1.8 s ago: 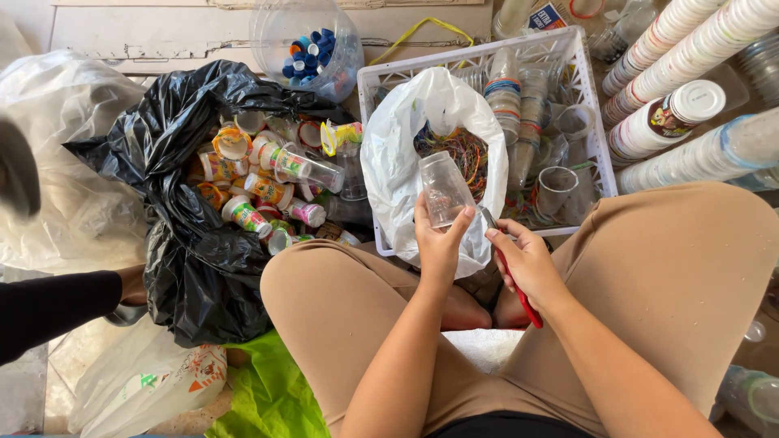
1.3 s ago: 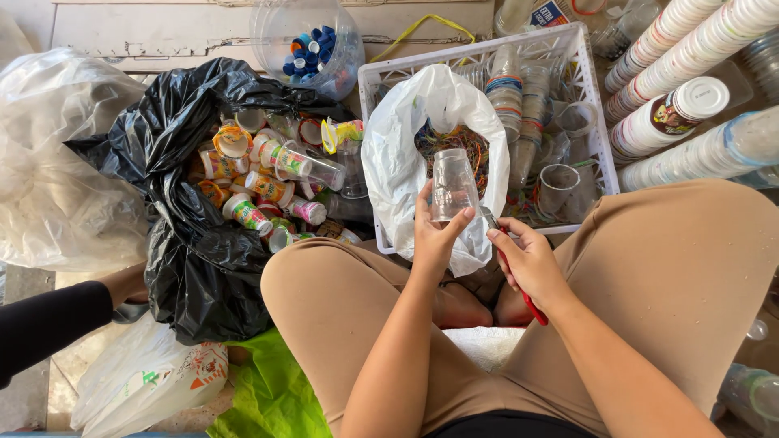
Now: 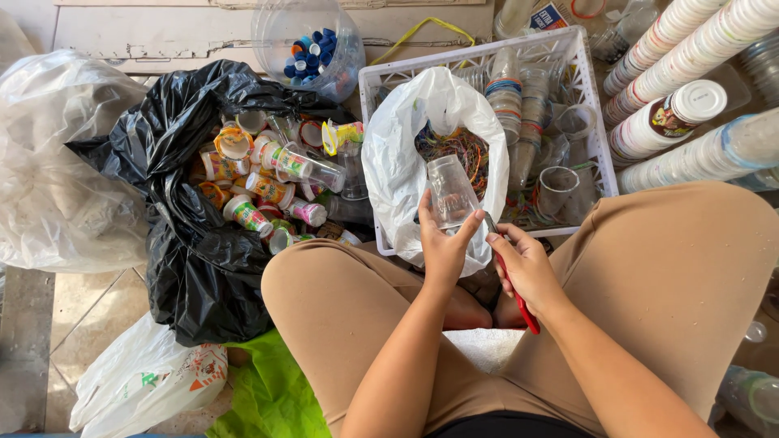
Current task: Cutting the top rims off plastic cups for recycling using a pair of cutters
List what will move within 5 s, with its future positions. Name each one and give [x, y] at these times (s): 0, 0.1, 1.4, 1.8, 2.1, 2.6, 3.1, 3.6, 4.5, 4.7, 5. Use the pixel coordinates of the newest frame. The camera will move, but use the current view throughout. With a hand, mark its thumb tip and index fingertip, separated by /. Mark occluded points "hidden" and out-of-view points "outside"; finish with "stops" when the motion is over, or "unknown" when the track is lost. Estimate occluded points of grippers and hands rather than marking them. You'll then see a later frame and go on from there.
left hand: [484, 214]/[427, 191] [485, 215]/[429, 193] [476, 211]/[430, 192] [483, 214]/[427, 189] [470, 212]/[441, 191] [477, 218]/[444, 191] [485, 216]/[439, 191] [485, 217]/[441, 191] [487, 216]/[446, 193] [473, 218]/[450, 195] [475, 213]/[442, 191]
right hand: [493, 236]/[487, 233] [492, 234]/[487, 231] [499, 229]/[495, 227] [494, 234]/[492, 227] [497, 231]/[491, 227] [503, 231]/[500, 225] [504, 230]/[502, 225] [505, 228]/[502, 223] [496, 231]/[494, 227] stops

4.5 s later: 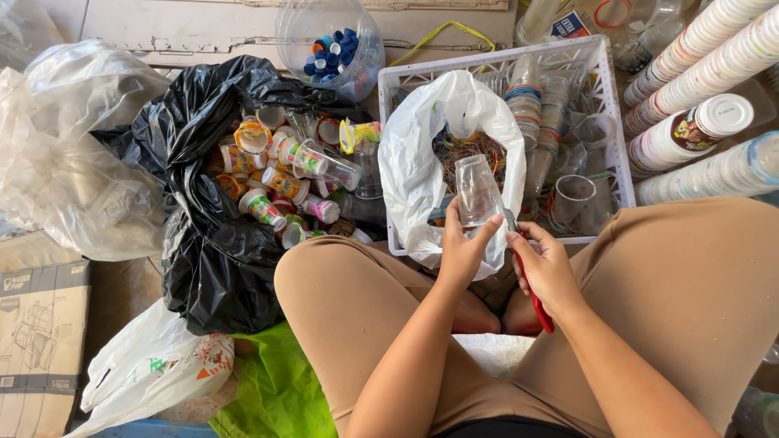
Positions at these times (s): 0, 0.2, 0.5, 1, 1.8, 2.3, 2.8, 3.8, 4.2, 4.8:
left hand: [504, 218]/[463, 194] [489, 220]/[466, 196] [492, 215]/[458, 192] [495, 216]/[448, 192] [484, 211]/[454, 196] [490, 220]/[447, 202] [492, 218]/[447, 196] [491, 214]/[462, 197] [492, 213]/[480, 195] [500, 217]/[456, 197]

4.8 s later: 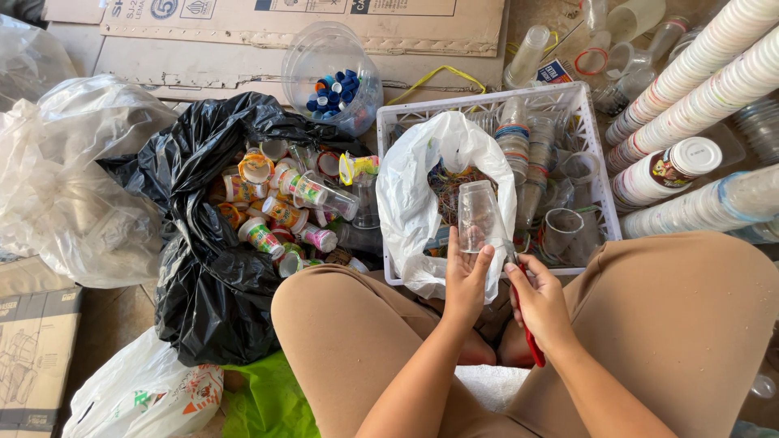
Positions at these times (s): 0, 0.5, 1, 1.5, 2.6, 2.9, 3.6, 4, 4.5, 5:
clear plastic cup: [481, 217] [482, 220] [480, 217] [491, 211] [487, 212] [485, 215] [475, 218] [495, 232] [488, 234] [422, 224]
red-handled cutters: [522, 304] [525, 304] [521, 299] [531, 288] [552, 303] [549, 302] [551, 293] [544, 293] [544, 286] [535, 271]
left hand: [493, 248]/[451, 228] [497, 249]/[446, 234] [498, 247]/[446, 234] [492, 237]/[496, 234] [506, 252]/[492, 210] [504, 252]/[486, 211] [502, 252]/[479, 213] [516, 270]/[477, 212] [515, 262]/[457, 211] [448, 232]/[416, 229]
right hand: [511, 267]/[509, 261] [513, 265]/[509, 258] [508, 265]/[506, 261] [519, 251]/[515, 245] [539, 262]/[531, 259] [535, 264]/[526, 261] [549, 247]/[528, 245] [532, 255]/[528, 249] [527, 251]/[531, 252] [505, 264]/[538, 248]

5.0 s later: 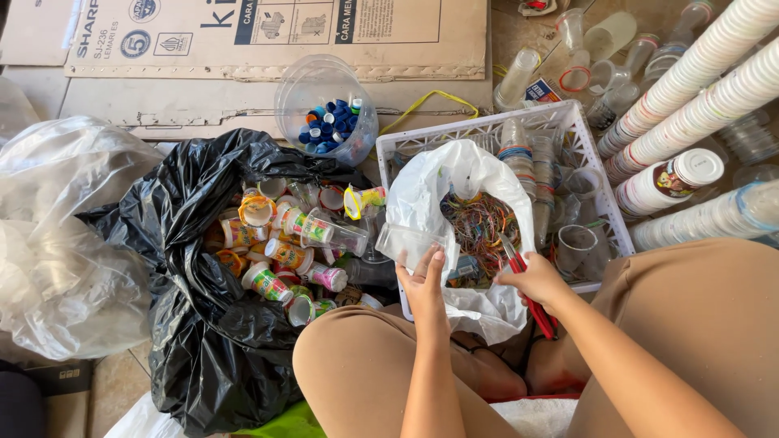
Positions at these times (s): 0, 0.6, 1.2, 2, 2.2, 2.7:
clear plastic cup: [411, 248] [435, 264] [494, 258] outside [769, 200] [754, 198]
red-handled cutters: [527, 286] [533, 279] [539, 244] outside outside outside
left hand: [441, 255]/[404, 253] [468, 269]/[412, 249] [469, 323]/[427, 263] [403, 343]/[400, 317] [471, 333]/[466, 304] [451, 349]/[438, 360]
right hand: [498, 281]/[525, 262] [503, 264]/[521, 236] [511, 246]/[517, 236] outside [730, 187]/outside [742, 193]/[745, 209]

